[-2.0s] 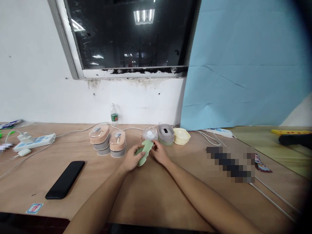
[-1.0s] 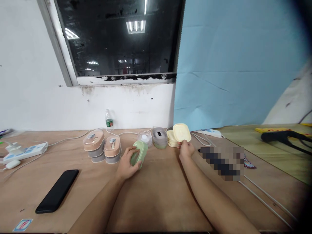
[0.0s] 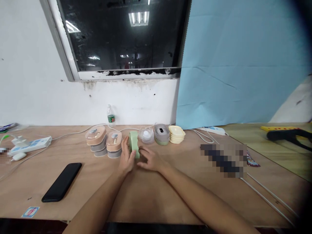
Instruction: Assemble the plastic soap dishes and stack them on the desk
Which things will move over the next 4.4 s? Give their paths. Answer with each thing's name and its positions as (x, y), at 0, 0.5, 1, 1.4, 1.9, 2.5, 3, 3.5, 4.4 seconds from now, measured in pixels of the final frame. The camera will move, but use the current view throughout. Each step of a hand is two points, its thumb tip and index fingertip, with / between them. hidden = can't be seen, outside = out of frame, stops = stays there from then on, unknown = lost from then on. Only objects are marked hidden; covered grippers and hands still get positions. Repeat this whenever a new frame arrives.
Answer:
green soap dish base: (134, 144) (160, 124) (162, 128) stops
peach soap dish base: (114, 141) (114, 141) (115, 140) (116, 141) (118, 141) (137, 148) (138, 159) (138, 159) (140, 158)
clear soap dish lid: (114, 137) (114, 137) (115, 136) (117, 136) (119, 137) (137, 145) (138, 146) (131, 142) (147, 133)
left hand: (134, 150)/(128, 137) (134, 148)/(132, 140) (124, 143)/(120, 138) (123, 144)/(121, 138) (123, 144)/(120, 138) (137, 151)/(135, 144) (135, 149)/(135, 145) (119, 138)/(122, 136) (142, 169)/(142, 151)
right hand: (140, 162)/(137, 153) (163, 138)/(160, 134) (156, 141)/(153, 135) (147, 141)/(145, 133) (148, 140)/(148, 136) (148, 144)/(145, 138) (148, 144)/(146, 140) (140, 153)/(140, 145) (148, 144)/(146, 142)

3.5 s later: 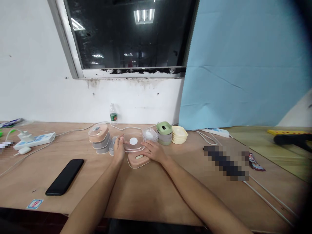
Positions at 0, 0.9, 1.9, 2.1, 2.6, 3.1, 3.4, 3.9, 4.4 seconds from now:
peach soap dish base: (139, 158) (142, 157) hidden hidden (140, 145) (134, 141) (135, 140) (150, 129) (167, 122)
clear soap dish lid: (133, 140) (149, 132) stops
pale yellow drain tray: hidden hidden (185, 125) (188, 127) (180, 130) stops
grey soap dish base: (113, 147) (113, 147) (113, 147) (113, 147) (113, 147) (113, 147) (113, 147) (119, 143) (121, 144)
clear soap dish lid: (114, 142) (114, 142) (114, 142) (114, 142) (114, 142) (114, 142) (114, 142) (120, 139) (122, 140)
left hand: (122, 136)/(124, 135) (143, 167)/(144, 150) unknown
right hand: (142, 152)/(142, 143) (150, 143)/(148, 141) (182, 136)/(181, 136) (187, 138)/(186, 138) (178, 134)/(178, 135) (152, 147)/(152, 141) (139, 155)/(135, 153) (158, 141)/(157, 136) (167, 129)/(167, 127)

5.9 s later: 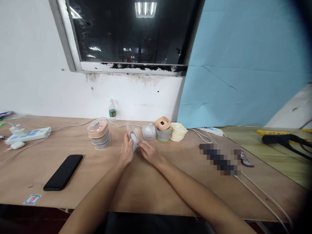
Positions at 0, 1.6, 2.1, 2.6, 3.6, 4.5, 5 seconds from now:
grey soap dish base: (131, 145) hidden (134, 137) (135, 133) (162, 120) stops
clear soap dish lid: (135, 134) (150, 128) stops
pale yellow drain tray: hidden (188, 120) (179, 127) stops
peach soap dish base: (98, 129) (98, 129) (98, 129) (98, 129) (97, 131) (145, 148) (144, 152)
clear soap dish lid: (97, 125) (97, 125) (97, 125) (97, 125) (96, 126) (145, 143) (151, 141)
right hand: (140, 148)/(135, 144) (186, 132)/(183, 128) (181, 133)/(179, 128) (144, 145)/(138, 141) (151, 148)/(147, 146) (150, 153)/(149, 140) (157, 141)/(159, 148)

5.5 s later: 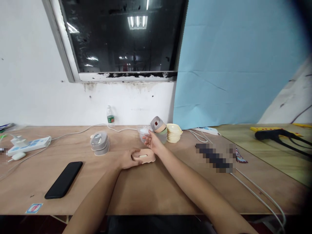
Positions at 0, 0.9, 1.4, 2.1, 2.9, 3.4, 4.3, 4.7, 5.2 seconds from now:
peach soap dish base: (144, 156) (144, 155) (144, 155) (144, 155) (141, 150) (140, 148) (144, 143) (159, 123) (163, 150)
pale yellow drain tray: hidden hidden hidden hidden hidden (139, 157) (141, 154) (142, 153) (136, 146)
left hand: (141, 162)/(140, 150) (142, 162)/(141, 151) (142, 162)/(141, 151) (141, 160)/(140, 150) (135, 147)/(136, 147) (134, 146)/(134, 145) unknown
right hand: (148, 131)/(145, 135) (145, 131)/(145, 129) (144, 136)/(144, 129) (149, 135)/(146, 131) (148, 153)/(147, 145) (146, 162)/(145, 143) (151, 147)/(152, 142) (159, 134)/(162, 132) (169, 142)/(170, 146)

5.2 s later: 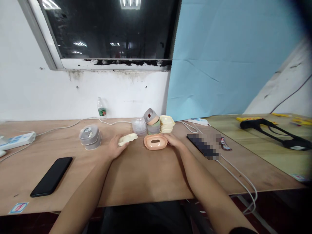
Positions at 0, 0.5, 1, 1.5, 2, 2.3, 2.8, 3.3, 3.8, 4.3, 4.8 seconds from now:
peach soap dish base: (156, 142) (162, 144) stops
pale yellow drain tray: (128, 139) (133, 141) (145, 145) (146, 150) (176, 118) (175, 122) (171, 119) stops
grey soap dish base: (89, 136) (89, 136) (91, 134) (91, 133) (118, 134) (121, 136) (122, 138) (122, 139) (127, 142) (130, 146) (126, 146)
clear soap dish lid: (89, 132) (89, 132) (91, 130) (91, 130) (117, 131) (121, 133) (121, 134) (122, 135) (127, 138) (132, 141) (128, 141)
left hand: (128, 143)/(124, 135) (130, 145)/(128, 135) (103, 132)/(94, 128) (97, 134)/(84, 132) (119, 138)/(113, 130) (123, 141)/(118, 132) (123, 142)/(119, 133) (124, 142)/(119, 134) (127, 147)/(123, 138) (126, 143)/(128, 140) (117, 133)/(119, 133)
right hand: (161, 134)/(163, 138) (146, 140)/(144, 137) (154, 135)/(153, 134) (152, 138)/(151, 140) (178, 126)/(181, 125) (179, 128)/(180, 126) (174, 125)/(176, 121) (171, 127)/(172, 123) (154, 135)/(151, 133) (142, 142)/(141, 136) (140, 145)/(136, 140)

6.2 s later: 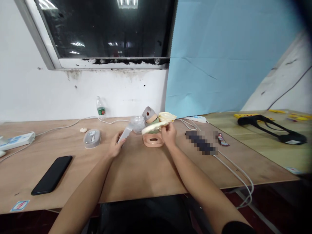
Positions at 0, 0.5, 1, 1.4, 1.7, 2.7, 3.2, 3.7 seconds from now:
grey soap dish base: (125, 135) (131, 138) (134, 140) (150, 136) (157, 138) (151, 138) stops
pale yellow drain tray: (156, 126) (172, 115) (167, 116) stops
grey soap dish base: (92, 139) (92, 139) (92, 139) (92, 139) (94, 138) (116, 145) (116, 145) (121, 141)
clear soap dish lid: (92, 135) (92, 135) (92, 135) (92, 135) (94, 135) (115, 131) (128, 129) (134, 111)
left hand: (124, 138)/(125, 133) (130, 145)/(129, 136) (132, 144)/(134, 140) (118, 135)/(118, 132) (101, 134)/(91, 132) (110, 132)/(115, 130) (125, 137)/(121, 127) (128, 144)/(121, 137)
right hand: (163, 127)/(162, 126) (175, 119)/(175, 120) (150, 137)/(149, 129) (158, 130)/(161, 137) (162, 133)/(166, 137) (157, 130)/(158, 133) (135, 140)/(133, 140) (140, 113)/(139, 113)

